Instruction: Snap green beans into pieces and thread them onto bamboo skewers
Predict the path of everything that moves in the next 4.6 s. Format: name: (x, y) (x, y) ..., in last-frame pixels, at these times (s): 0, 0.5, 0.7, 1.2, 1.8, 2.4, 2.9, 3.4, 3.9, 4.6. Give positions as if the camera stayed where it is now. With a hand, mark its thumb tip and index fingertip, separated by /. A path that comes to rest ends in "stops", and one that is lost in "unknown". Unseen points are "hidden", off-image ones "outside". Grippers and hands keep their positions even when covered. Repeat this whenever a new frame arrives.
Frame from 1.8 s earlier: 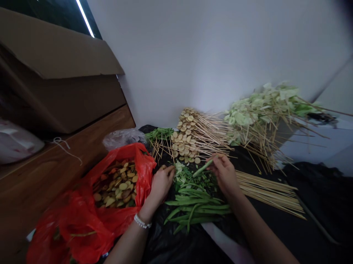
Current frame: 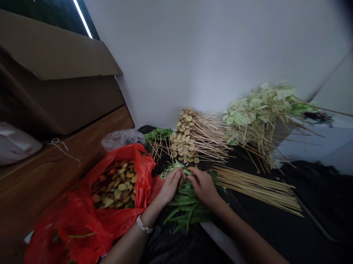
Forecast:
green bean: (186, 172) (186, 171) (175, 170) hidden hidden hidden hidden hidden hidden hidden
green bean: hidden hidden hidden (195, 182) (188, 175) (202, 190) (198, 180) (189, 168) (186, 169) (186, 175)
handful of green bean pieces: hidden hidden hidden hidden hidden (171, 171) (179, 182) (174, 174) (169, 171) (177, 178)
left hand: (183, 171)/(185, 179) (180, 170)/(183, 168) (174, 164)/(176, 168) (172, 163)/(170, 172) (186, 176)/(189, 179) (179, 169)/(181, 176) (193, 185)/(192, 189) (184, 172)/(185, 178) (177, 169)/(178, 171) (190, 182)/(189, 171)
right hand: (189, 176)/(186, 174) (189, 173)/(187, 179) (196, 169)/(193, 170) (193, 178)/(192, 180) (192, 175)/(191, 175) (199, 167)/(195, 164) (204, 165)/(201, 162) (201, 167)/(196, 165) (193, 172)/(191, 174) (189, 175)/(193, 185)

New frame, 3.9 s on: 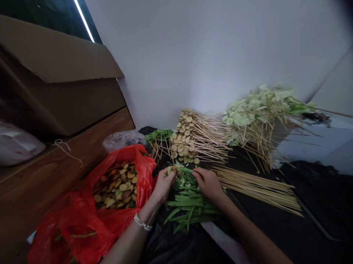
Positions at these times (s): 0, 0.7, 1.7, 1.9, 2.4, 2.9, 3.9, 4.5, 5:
green bean: (186, 169) (186, 176) (187, 173) (186, 177) (186, 177) hidden hidden hidden hidden
green bean: hidden hidden hidden hidden hidden hidden (202, 191) (192, 166) (190, 174)
handful of green bean pieces: (170, 172) (177, 179) (175, 177) (175, 178) (176, 179) (170, 175) (170, 178) (170, 171) (176, 177)
left hand: (177, 169)/(178, 172) (190, 182)/(189, 172) (183, 174)/(184, 173) (187, 180)/(186, 182) (186, 177)/(185, 186) (174, 166)/(177, 168) (174, 169)/(173, 169) (178, 167)/(182, 168) (187, 176)/(187, 177)
right hand: (194, 172)/(191, 174) (189, 175)/(193, 185) (193, 176)/(191, 176) (192, 181)/(189, 179) (190, 180)/(189, 186) (190, 174)/(186, 172) (208, 185)/(200, 190) (203, 169)/(200, 171) (195, 180)/(193, 178)

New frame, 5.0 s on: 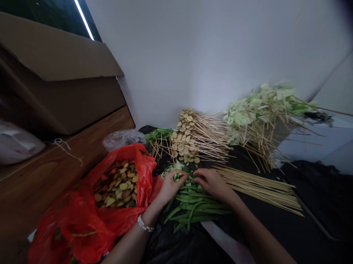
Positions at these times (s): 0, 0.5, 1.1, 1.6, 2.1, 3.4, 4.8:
green bean: (190, 174) (189, 175) (200, 170) (192, 176) (195, 175) (191, 179) hidden
handful of green bean pieces: (176, 177) (181, 183) (171, 171) (179, 180) (182, 183) (178, 182) (171, 179)
left hand: (188, 175)/(187, 176) (185, 182)/(190, 180) (179, 171)/(178, 174) (191, 180)/(191, 185) (187, 184)/(191, 186) (190, 182)/(190, 187) (174, 165)/(173, 169)
right hand: (196, 179)/(193, 178) (192, 179)/(191, 180) (207, 163)/(205, 162) (195, 168)/(196, 169) (200, 165)/(202, 165) (191, 175)/(194, 176) (195, 188)/(195, 191)

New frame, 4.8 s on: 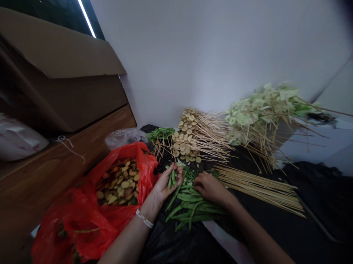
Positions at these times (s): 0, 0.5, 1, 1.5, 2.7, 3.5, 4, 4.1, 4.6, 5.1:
green bean: (190, 186) (191, 177) (192, 174) (191, 175) (200, 177) (190, 175) (201, 174) (197, 176) (189, 177) (189, 176)
handful of green bean pieces: (173, 178) (171, 178) (175, 174) (178, 177) (182, 182) (177, 177) (174, 174) (174, 174) (179, 178) (177, 176)
left hand: (176, 164)/(175, 168) (174, 162)/(178, 168) (189, 174)/(186, 177) (188, 178)/(189, 179) (196, 184)/(196, 186) (190, 177)/(190, 180) (185, 173)/(181, 177) (187, 174)/(183, 178) (191, 179)/(189, 180) (190, 178)/(188, 179)
right hand: (197, 187)/(197, 190) (199, 177)/(198, 178) (195, 177)/(193, 175) (193, 177)/(193, 179) (206, 161)/(205, 161) (194, 176)/(191, 178) (204, 163)/(202, 163) (200, 165)/(200, 164) (193, 176)/(187, 172) (192, 177)/(189, 178)

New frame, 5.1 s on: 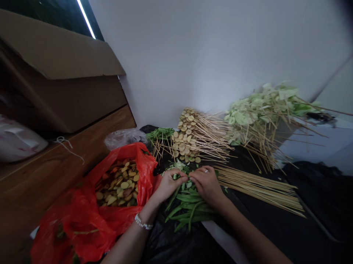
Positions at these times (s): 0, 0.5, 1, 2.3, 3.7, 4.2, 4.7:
long green bean: (172, 200) (172, 200) (172, 200) (178, 183) (204, 184) (204, 184) (190, 176)
handful of green bean pieces: (176, 177) (170, 178) (171, 179) (167, 177) (178, 179) (178, 180) (173, 175)
left hand: (189, 178)/(187, 180) (175, 165)/(174, 169) (177, 167)/(174, 171) (167, 162)/(166, 165) (185, 179)/(189, 180) (186, 178)/(189, 179) (185, 174)/(184, 180)
right hand: (192, 177)/(188, 178) (193, 174)/(188, 170) (189, 180)/(182, 174) (194, 178)/(192, 180) (190, 181)/(189, 184) (190, 180)/(189, 182) (192, 177)/(190, 176)

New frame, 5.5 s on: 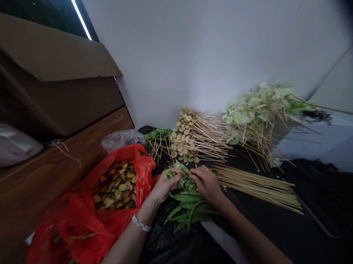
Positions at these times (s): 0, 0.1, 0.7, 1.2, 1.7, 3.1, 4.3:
long green bean: (187, 171) (191, 168) (200, 164) (199, 166) (201, 171) (192, 170) (187, 177)
handful of green bean pieces: (171, 175) (173, 175) (176, 180) stops
left hand: (183, 174)/(182, 175) (185, 175)/(184, 175) (189, 179)/(190, 184) (187, 177)/(186, 182) (181, 179)/(185, 183) (188, 179)/(187, 182) (188, 179)/(188, 180)
right hand: (192, 175)/(189, 174) (195, 172)/(191, 170) (203, 162)/(202, 162) (194, 176)/(188, 168) (192, 178)/(188, 173) (198, 169)/(195, 160) (190, 178)/(186, 179)

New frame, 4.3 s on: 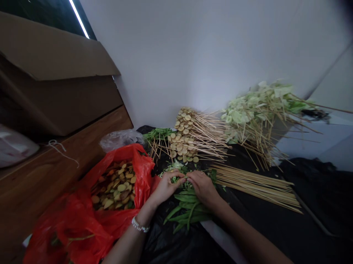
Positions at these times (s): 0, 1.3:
handful of green bean pieces: (175, 180) (170, 173)
left hand: (188, 179)/(187, 180) (179, 170)/(180, 171)

